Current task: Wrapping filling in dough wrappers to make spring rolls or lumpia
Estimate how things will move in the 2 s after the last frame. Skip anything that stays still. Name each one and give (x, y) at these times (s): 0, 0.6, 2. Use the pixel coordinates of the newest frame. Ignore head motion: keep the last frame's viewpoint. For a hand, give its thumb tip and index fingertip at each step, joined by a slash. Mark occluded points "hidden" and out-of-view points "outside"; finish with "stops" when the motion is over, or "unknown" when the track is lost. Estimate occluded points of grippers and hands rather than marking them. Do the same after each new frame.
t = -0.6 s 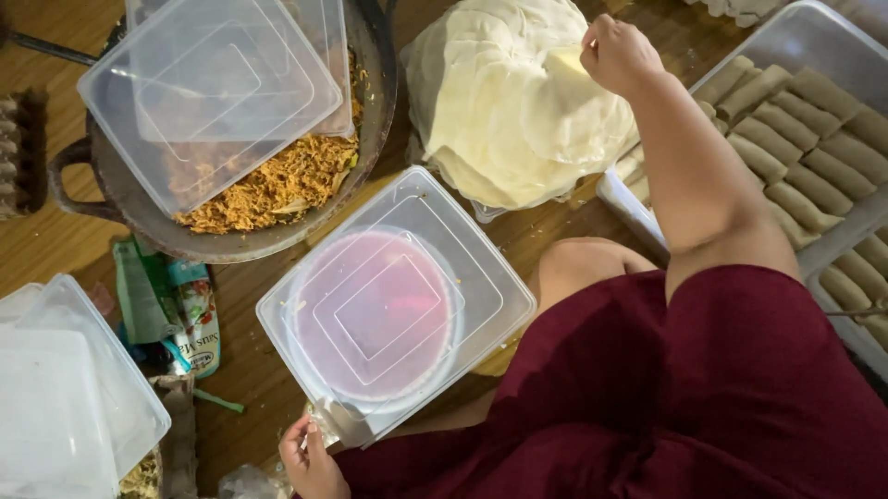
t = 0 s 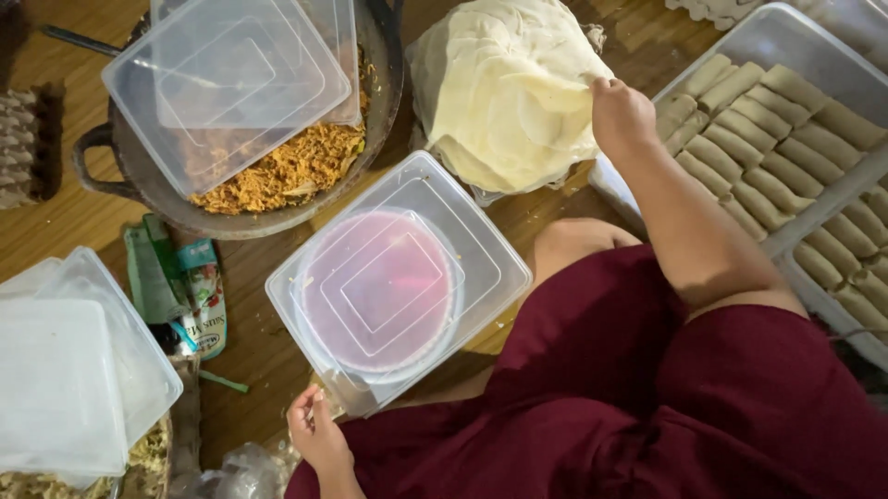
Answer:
thin pale spring roll wrapper: (520, 90) (528, 117) (516, 113)
left hand: (319, 397)/(318, 390) (319, 411)/(318, 404) (320, 420)/(319, 413)
right hand: (603, 105)/(600, 88) (580, 174)/(590, 159) (580, 145)/(570, 143)

